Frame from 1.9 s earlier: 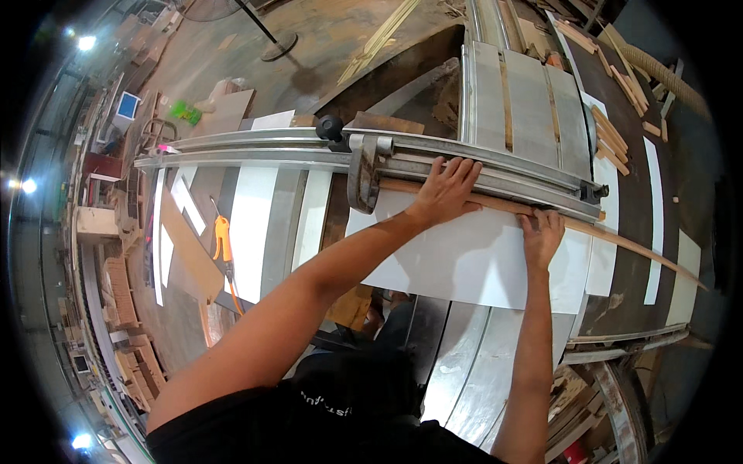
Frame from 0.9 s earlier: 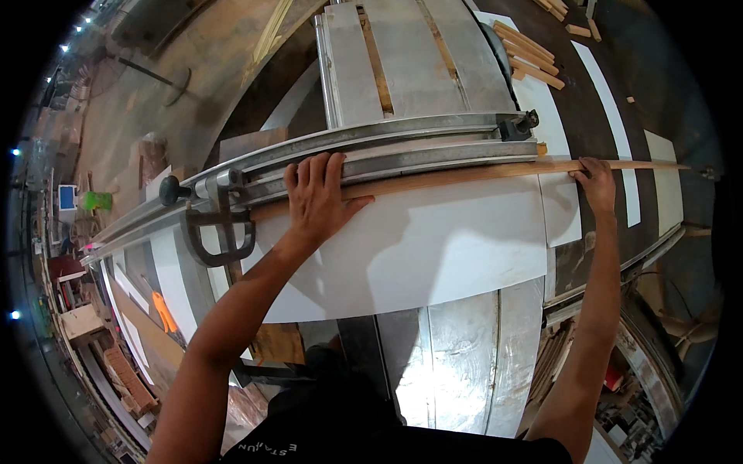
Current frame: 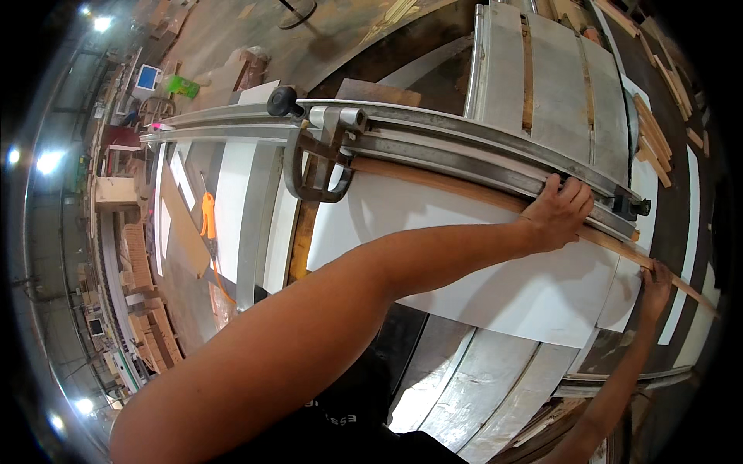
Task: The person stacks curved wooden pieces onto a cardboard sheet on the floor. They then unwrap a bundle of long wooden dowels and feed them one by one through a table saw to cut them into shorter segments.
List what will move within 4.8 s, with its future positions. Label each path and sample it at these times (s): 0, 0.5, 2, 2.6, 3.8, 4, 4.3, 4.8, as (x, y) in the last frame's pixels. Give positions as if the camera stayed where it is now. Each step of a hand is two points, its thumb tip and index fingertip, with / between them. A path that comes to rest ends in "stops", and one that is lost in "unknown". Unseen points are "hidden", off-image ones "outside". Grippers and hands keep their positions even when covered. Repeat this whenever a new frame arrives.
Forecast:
long wooden dowel: (563, 225) (579, 228) (592, 229) (591, 229) (590, 227) (589, 227) (590, 227) (676, 282)
sliding saw table with metal fence: (476, 148) (482, 151) (494, 149) (494, 150) (499, 151) stops
left hand: (575, 237)/(579, 200) (572, 237)/(580, 190) (571, 234)/(580, 183) stops

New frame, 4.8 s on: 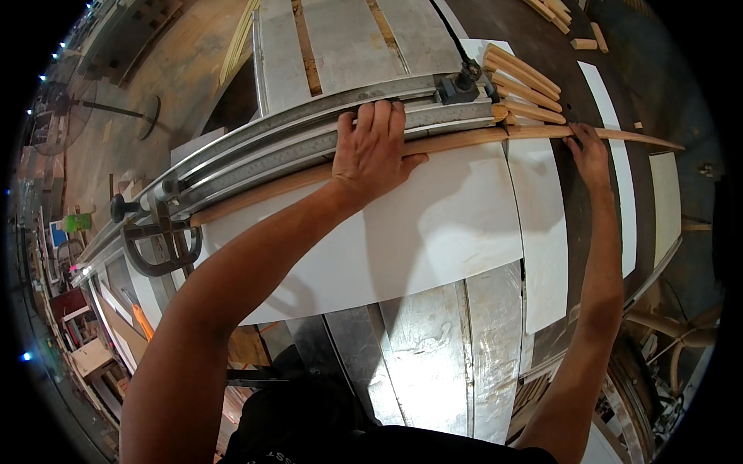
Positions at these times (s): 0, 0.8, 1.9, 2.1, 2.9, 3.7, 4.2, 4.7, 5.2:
long wooden dowel: (598, 133) (604, 168) (594, 210) (557, 219) (429, 157) (403, 152) (427, 147) (444, 146) (448, 143)
cut wooden dowel segment: (342, 168) (347, 165) (323, 176) (342, 235) (372, 294) stops
sliding saw table with metal fence: (320, 130) (320, 128) (300, 138) (300, 138) (300, 138) (300, 138) (300, 138) (308, 136) (313, 132)
left hand: (423, 159)/(395, 105) (417, 154)/(396, 106) (353, 202)/(355, 169) (360, 245)/(367, 223) (327, 201)/(303, 147) (300, 185)/(290, 139) (416, 164)/(387, 112) (409, 164)/(384, 111) (407, 164)/(384, 110)
right hand: (570, 138)/(573, 122) (587, 182)/(594, 161) (561, 252)/(565, 223) (522, 259)/(526, 225) (476, 179)/(483, 152) (551, 138)/(560, 121) (543, 138)/(553, 121) (563, 141)/(569, 123) (564, 137)/(570, 122)

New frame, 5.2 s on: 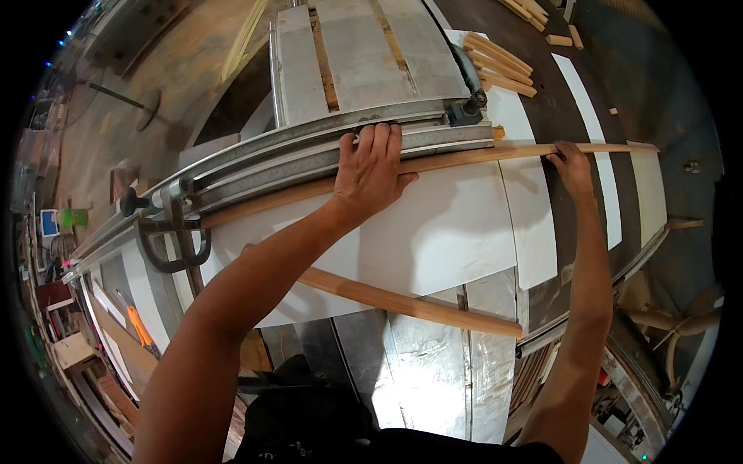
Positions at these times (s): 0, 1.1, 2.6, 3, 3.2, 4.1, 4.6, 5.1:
long wooden dowel: (447, 160) (447, 158) (579, 190) (579, 189) (570, 201) (438, 176) (420, 168) (409, 169)
cut wooden dowel segment: hidden hidden (339, 179) (340, 181) (334, 183) (364, 300) stops
left hand: (412, 178)/(394, 127) (409, 177)/(390, 128) (413, 172)/(397, 126) (392, 203)/(396, 166) (384, 235)/(370, 184) (385, 252)/(367, 205) (370, 185)/(364, 138) (373, 184)/(367, 136)
right hand: (552, 154)/(557, 141) (550, 154)/(555, 140) (563, 223)/(565, 199) (558, 230)/(555, 208) (548, 237)/(547, 213) (502, 181)/(498, 156) (557, 157)/(561, 146) (545, 159)/(551, 147)

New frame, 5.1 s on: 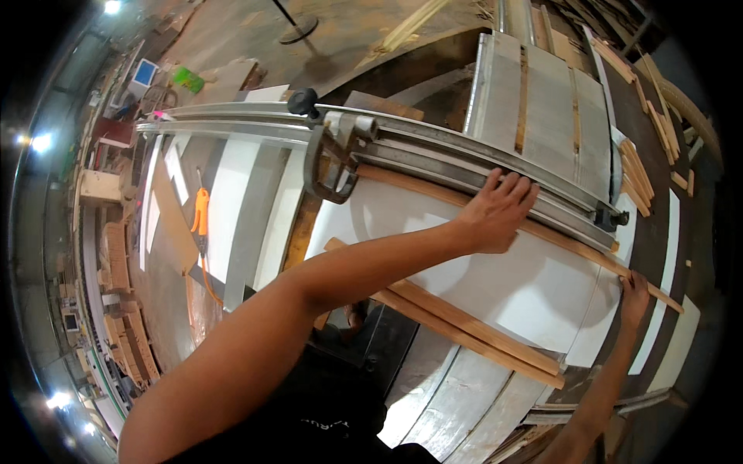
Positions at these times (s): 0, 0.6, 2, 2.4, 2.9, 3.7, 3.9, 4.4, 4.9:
long wooden dowel: (534, 227) (547, 235) (553, 234) (553, 233) (553, 233) (635, 313) (634, 309) (609, 335) (610, 347)
cut wooden dowel segment: hidden hidden hidden hidden hidden (484, 204) (485, 202) (484, 203) (473, 253)
left hand: (514, 226)/(534, 187) (545, 242)/(555, 197) (542, 239)/(553, 193) (542, 239)/(554, 193) (541, 238)/(553, 192) (544, 237)/(555, 193) (544, 235)/(556, 192) (516, 252)/(538, 234) (500, 285)/(509, 276)
right hand: (625, 278)/(634, 271) (632, 282)/(641, 270) (631, 278)/(639, 267) (631, 279)/(639, 268) (630, 278)/(639, 269) (623, 313)/(634, 301) (619, 314)/(631, 301) (582, 344)/(596, 329) (539, 348)/(550, 341)

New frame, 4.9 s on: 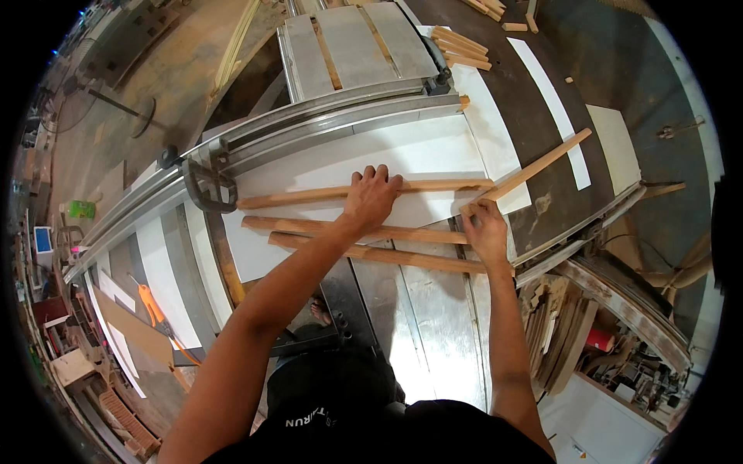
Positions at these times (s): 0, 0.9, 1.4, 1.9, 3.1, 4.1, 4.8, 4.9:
long wooden dowel: (528, 173) (540, 163) (441, 175) (440, 170) (362, 150) (366, 141) (373, 135) (373, 132)
cut wooden dowel segment: (366, 190) (337, 244) (352, 254) stops
left hand: (394, 192)/(396, 181) (368, 270)/(355, 230) (338, 205)/(330, 201) (338, 197)/(333, 200) (313, 172)/(293, 128) (353, 152)/(332, 116) (345, 150)/(326, 113) (342, 149)/(322, 113)
right hand: (468, 217)/(472, 206) (513, 190)/(508, 173) (385, 195)/(380, 181) (412, 191)/(412, 165) (385, 145)/(409, 139) (423, 122)/(422, 126) (429, 121)/(432, 127) (424, 119)/(424, 125)

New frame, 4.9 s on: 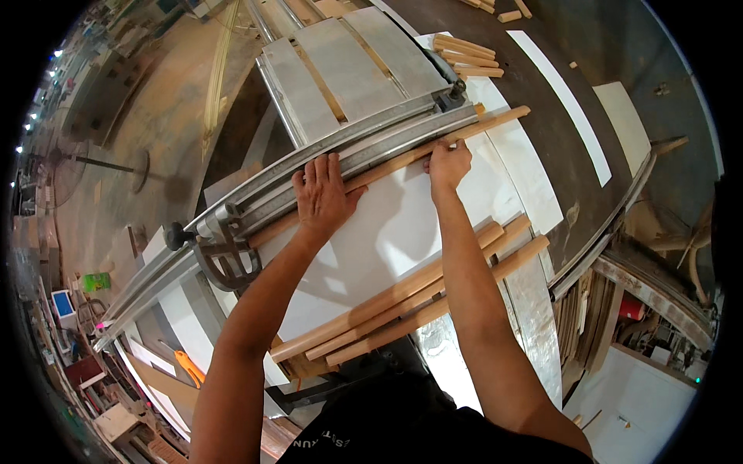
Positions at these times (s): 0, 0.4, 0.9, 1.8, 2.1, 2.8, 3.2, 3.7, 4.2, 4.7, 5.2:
long wooden dowel: (392, 166) (394, 164) (393, 164) (382, 167) (375, 169) (369, 179) (379, 197) (416, 284) (488, 369) (511, 436) (513, 437)
cut wooden dowel segment: (439, 309) (439, 309) (439, 309) (439, 309) (439, 309) (439, 309) (439, 309) (453, 305) (486, 382) (507, 442) (506, 443)
cut wooden dowel segment: (420, 297) (420, 297) (420, 297) (420, 297) (420, 297) (420, 297) (420, 297) (445, 292) (484, 373) (506, 436) (506, 436)
cut wooden dowel segment: (390, 297) (390, 297) (390, 297) (390, 297) (390, 297) (390, 297) (390, 297) (400, 295) (457, 377) (482, 435) (488, 437)
sliding saw table with metal fence: (348, 151) (351, 148) (351, 147) (354, 145) (354, 143) (341, 154) (345, 169) stops
left hand: (363, 192)/(335, 156) (362, 190)/(335, 155) (360, 191)/(332, 155) (360, 188)/(332, 154) (361, 183)/(336, 155) (366, 186)/(341, 157) (384, 236)/(361, 194) (410, 325)/(401, 279) (461, 402)/(476, 376) (485, 453)/(505, 438) (491, 449)/(506, 439)
right hand: (443, 141)/(443, 147) (442, 141)/(441, 148) (439, 142)/(438, 149) (436, 139)/(436, 144) (435, 139)/(437, 144) (446, 140)/(445, 145) (469, 173)/(472, 176) (416, 349)/(438, 339) (435, 417)/(450, 411) (462, 460)/(461, 453) outside/(456, 461)

